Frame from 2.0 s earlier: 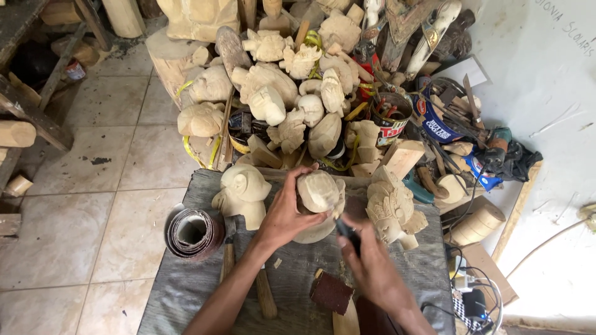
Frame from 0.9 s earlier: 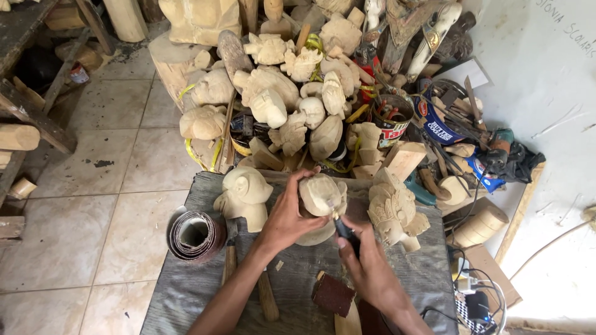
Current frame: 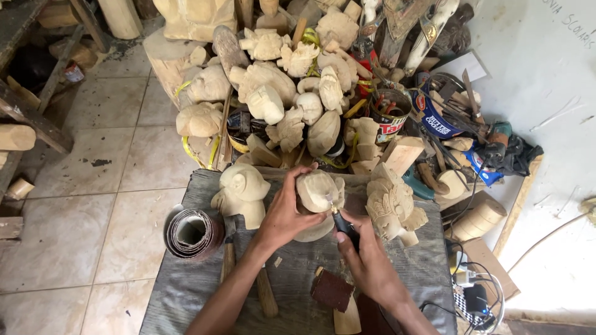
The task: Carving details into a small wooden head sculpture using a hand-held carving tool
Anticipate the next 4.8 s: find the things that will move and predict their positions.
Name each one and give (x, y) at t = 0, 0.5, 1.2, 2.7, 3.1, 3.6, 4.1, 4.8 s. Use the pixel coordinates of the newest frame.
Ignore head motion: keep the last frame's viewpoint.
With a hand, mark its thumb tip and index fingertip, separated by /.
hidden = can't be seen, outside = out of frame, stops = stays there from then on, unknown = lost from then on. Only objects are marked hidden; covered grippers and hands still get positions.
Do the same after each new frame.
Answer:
right hand: (341, 237)/(340, 221) (341, 239)/(341, 221) (342, 241)/(344, 222) (337, 242)/(338, 220) (342, 238)/(342, 224) (346, 237)/(346, 212) stops

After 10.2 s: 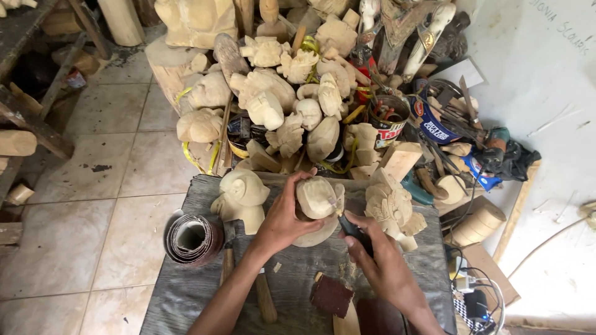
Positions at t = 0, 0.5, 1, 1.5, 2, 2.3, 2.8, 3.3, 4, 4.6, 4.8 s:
black hand-held rotary carving tool: (353, 231) (353, 230) (348, 230) (346, 231) (349, 230) (353, 228) (351, 231) (343, 238) (345, 236) (352, 231) (353, 230)
right hand: (348, 240)/(345, 219) (346, 241)/(347, 216) (346, 242)/(346, 216) (343, 244)/(341, 214) (345, 243)/(345, 214) (348, 239)/(349, 212) (348, 244)/(346, 220) (338, 249)/(337, 227) (342, 248)/(338, 223) (349, 246)/(350, 219) (349, 242)/(349, 215)

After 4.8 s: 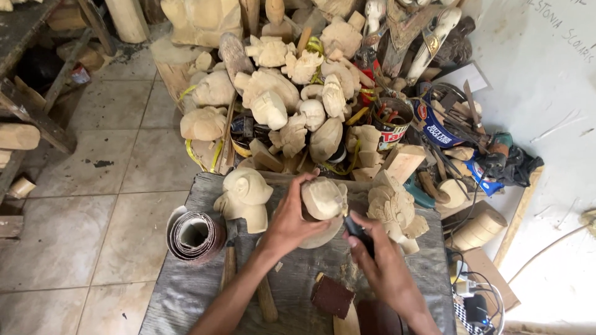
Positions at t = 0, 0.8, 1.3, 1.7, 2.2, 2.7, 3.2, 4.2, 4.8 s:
black hand-held rotary carving tool: (357, 231) (358, 234) (354, 236) (355, 233) (353, 235) (354, 235) (370, 224) (353, 237) (355, 237)
left hand: (331, 228)/(309, 178) (321, 232)/(313, 177) (318, 235)/(311, 177) (319, 235)/(313, 178) (319, 238)/(312, 178) (318, 235)/(311, 179) (322, 235)/(309, 178) (324, 230)/(312, 182) (327, 234)/(312, 185)
right hand: (352, 243)/(352, 216) (353, 245)/(350, 221) (350, 248)/(345, 220) (351, 245)/(348, 218) (348, 247)/(344, 219) (350, 247)/(345, 219) (366, 236)/(366, 211) (349, 249)/(346, 223) (351, 249)/(348, 220)

